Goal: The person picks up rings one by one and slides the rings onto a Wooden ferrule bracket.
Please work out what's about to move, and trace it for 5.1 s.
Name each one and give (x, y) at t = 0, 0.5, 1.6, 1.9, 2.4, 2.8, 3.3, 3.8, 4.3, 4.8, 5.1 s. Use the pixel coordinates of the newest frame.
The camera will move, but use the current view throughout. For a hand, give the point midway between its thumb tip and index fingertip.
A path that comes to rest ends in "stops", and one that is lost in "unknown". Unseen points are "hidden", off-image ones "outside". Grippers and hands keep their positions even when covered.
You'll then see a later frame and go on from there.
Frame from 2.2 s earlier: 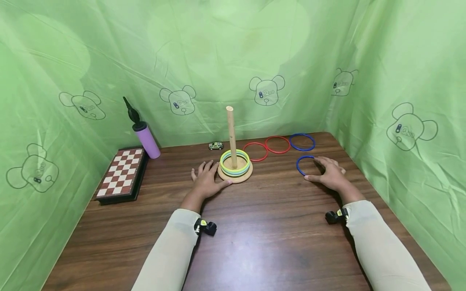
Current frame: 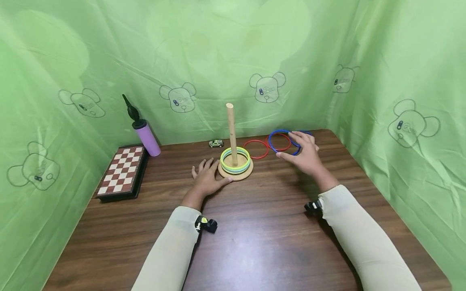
blue plastic ring: (285, 143) (272, 131) (237, 112) (234, 126) (234, 143) (233, 152) (234, 155) stops
right hand: (284, 144) (270, 132) (235, 112) (232, 124) (232, 143) (231, 153) (232, 155) stops

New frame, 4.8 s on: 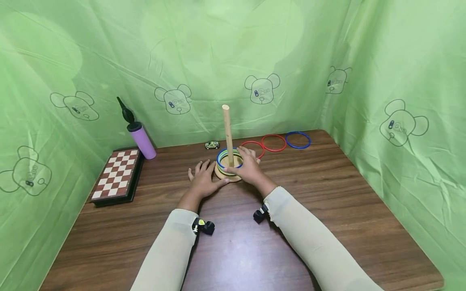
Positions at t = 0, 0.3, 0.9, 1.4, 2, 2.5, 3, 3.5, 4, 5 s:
right hand: (229, 158) (231, 157) (247, 155) (263, 151) (279, 145) (291, 143) (297, 141) stops

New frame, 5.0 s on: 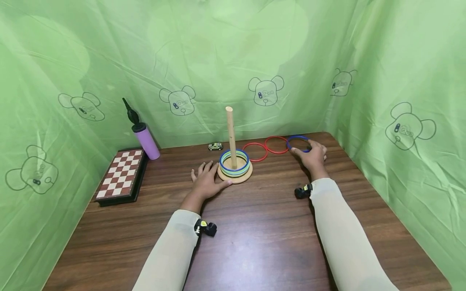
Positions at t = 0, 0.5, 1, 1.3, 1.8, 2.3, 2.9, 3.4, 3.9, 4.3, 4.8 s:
blue plastic ring: (299, 145) (290, 145) (280, 144) (274, 140) (269, 131) (260, 117) (241, 112) (234, 129) (233, 140) (234, 146) (234, 153)
right hand: (301, 144) (291, 145) (283, 145) (277, 142) (272, 134) (264, 121) (246, 116) (239, 132) (237, 142) (239, 147) (238, 155)

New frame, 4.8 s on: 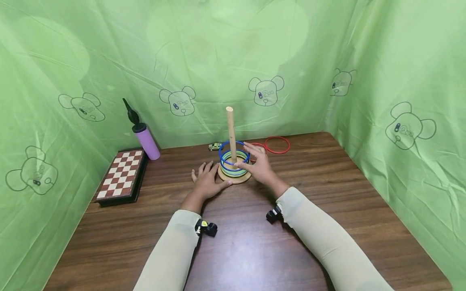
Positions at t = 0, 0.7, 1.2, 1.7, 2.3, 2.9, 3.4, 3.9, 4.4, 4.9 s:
right hand: (238, 155) (239, 160) (238, 160) (239, 161) (239, 161) (241, 159) (256, 149) (265, 147) (273, 146) (279, 145)

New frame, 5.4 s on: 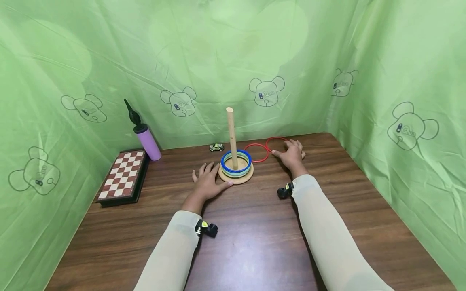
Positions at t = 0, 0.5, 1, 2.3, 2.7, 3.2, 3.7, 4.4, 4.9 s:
red plastic ring: (279, 145) (279, 146) (279, 146) (270, 142) (267, 137) (266, 125) (259, 116) (239, 116) (235, 129)
right hand: (279, 146) (278, 147) (279, 147) (273, 144) (271, 138) (269, 127) (264, 120) (245, 121) (240, 134)

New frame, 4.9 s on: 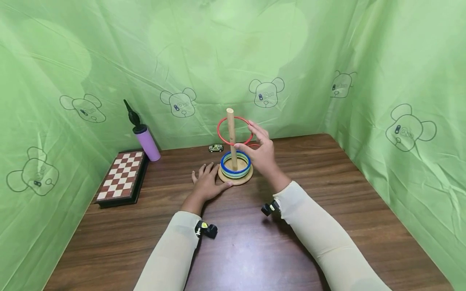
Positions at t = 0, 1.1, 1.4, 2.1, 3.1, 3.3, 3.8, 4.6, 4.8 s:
red plastic ring: (235, 130) (236, 153) (236, 155) (236, 158) stops
right hand: (240, 134) (241, 153) (242, 155) (242, 160) (241, 162) (241, 162) (241, 161) (251, 153) (253, 152)

